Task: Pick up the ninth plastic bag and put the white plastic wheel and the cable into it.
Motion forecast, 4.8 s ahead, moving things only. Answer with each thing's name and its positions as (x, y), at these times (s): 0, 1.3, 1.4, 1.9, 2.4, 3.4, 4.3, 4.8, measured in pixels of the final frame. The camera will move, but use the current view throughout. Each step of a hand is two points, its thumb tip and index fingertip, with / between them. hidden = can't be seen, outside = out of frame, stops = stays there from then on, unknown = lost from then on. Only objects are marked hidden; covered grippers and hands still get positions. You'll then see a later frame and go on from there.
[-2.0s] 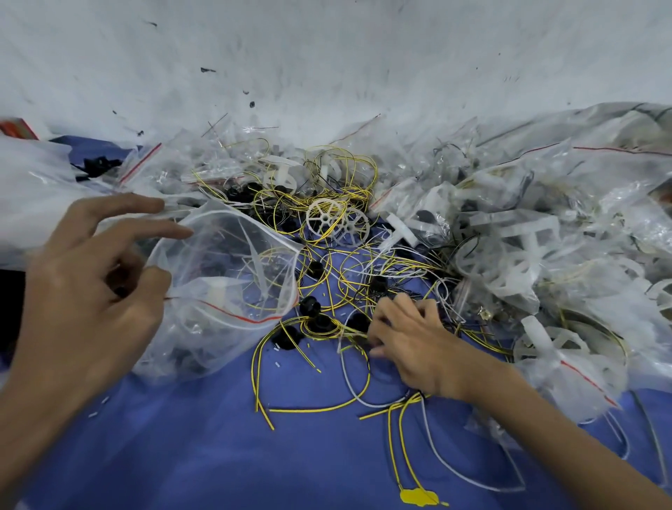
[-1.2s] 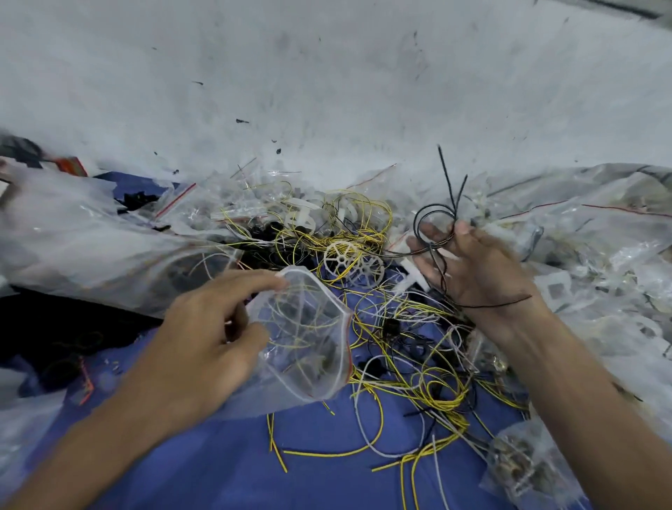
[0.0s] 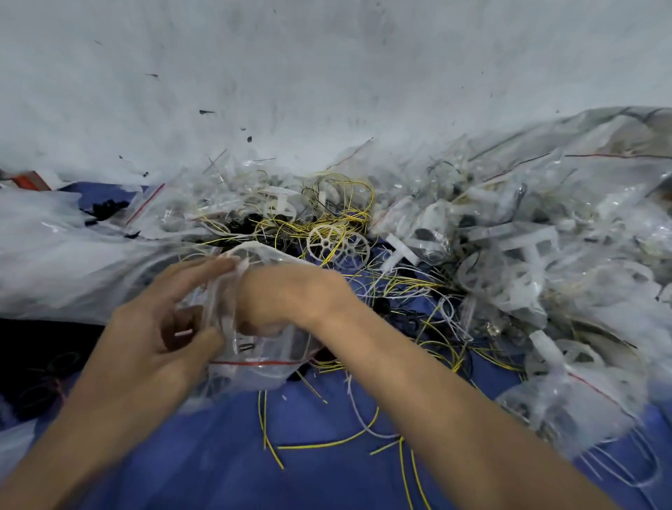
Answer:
large clear zip bag with red strip: (257, 331) (237, 320) (239, 320) (250, 322) (249, 320) (260, 320) (286, 313) (291, 313)
coiled black cable: hidden (216, 315) (218, 314) (220, 317) (220, 313) (243, 349) hidden hidden
coiled yellow cable: (441, 355) (434, 310) (430, 303) (448, 242) (388, 283) (364, 299) stops
knotted yellow cable with long ends: (404, 452) (404, 452) (404, 452) (404, 452) (404, 452) (462, 204) (277, 314) (236, 319)
left hand: (237, 332)/(255, 262) (186, 314)/(175, 254) (196, 320)/(188, 255) (205, 325)/(196, 249) (214, 320)/(209, 251) (222, 328)/(230, 260) (265, 343)/(276, 265) unknown
right hand: (234, 297)/(226, 298) (424, 298)/(429, 298) (423, 276)/(416, 279) (462, 221)/(446, 208) (408, 283)/(418, 283) (496, 194)/(509, 195) (259, 355)/(248, 342) (256, 340)/(257, 335)

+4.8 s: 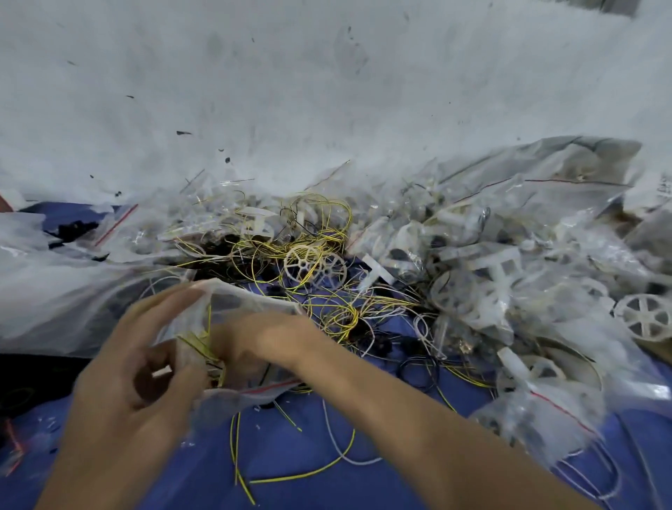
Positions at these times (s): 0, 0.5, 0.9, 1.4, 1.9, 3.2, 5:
large clear zip bag with red strip: (261, 340) (267, 340) (264, 352) (222, 369) (214, 365) (232, 360) (157, 379)
knotted yellow cable with long ends: (207, 347) (239, 345) (278, 343) (245, 344) (215, 371) (251, 345) (177, 348)
small zip bag of white plastic parts: (536, 419) (536, 419) (536, 419) (500, 429) (418, 246) (396, 255) hidden
right hand: (228, 367)/(230, 361) (226, 323)/(222, 312) (288, 311)/(290, 302) (473, 421)/(472, 380) (425, 257)/(413, 261) (404, 268)/(400, 258) unknown

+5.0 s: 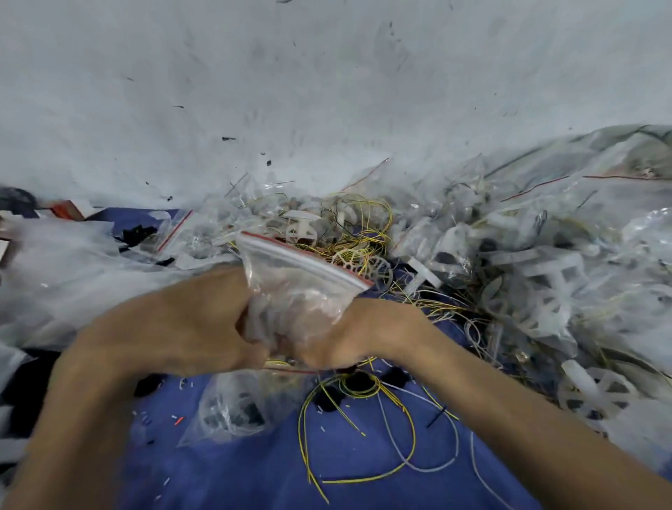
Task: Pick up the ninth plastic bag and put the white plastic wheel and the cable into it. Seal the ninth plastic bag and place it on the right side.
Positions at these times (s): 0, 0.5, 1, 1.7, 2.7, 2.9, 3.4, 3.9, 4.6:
large clear zip bag with red strip: (252, 389) (271, 361) (289, 361) (332, 345) (375, 318) (373, 325) (371, 336) (375, 341) (372, 347)
coiled black cable: hidden hidden (297, 399) (356, 375) hidden hidden hidden hidden hidden
knotted yellow cable with long ends: (278, 366) (286, 368) (325, 357) (349, 306) (397, 283) (394, 281) (391, 292) (396, 292) (387, 298)
small zip bag of white plastic parts: hidden (283, 300) (284, 365) (318, 346) (362, 340) (360, 340) (358, 348) (362, 350) (363, 347)
left hand: (276, 350)/(294, 340) (276, 323)/(314, 273) (330, 289)/(308, 238) (293, 226)/(335, 240) (319, 223)/(313, 200) (309, 234)/(309, 228) (318, 250)/(320, 253) (342, 262)/(346, 258) (343, 267)/(341, 263)

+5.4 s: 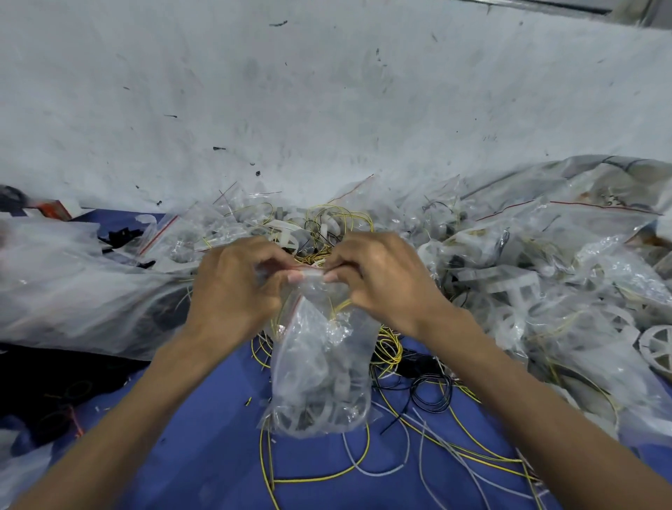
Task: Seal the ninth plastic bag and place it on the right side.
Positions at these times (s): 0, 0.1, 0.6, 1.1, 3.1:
large clear zip bag with red strip: (320, 352) (319, 353) (320, 360) (316, 358) (499, 264)
left hand: (298, 272)/(298, 270) (298, 273)/(296, 274) (277, 289)/(280, 291) (254, 308)/(257, 302) (343, 414)/(361, 414)
right hand: (322, 267)/(326, 273) (314, 266)/(329, 279) (363, 294)/(354, 294) (370, 291)/(375, 290) (459, 244)/(479, 217)

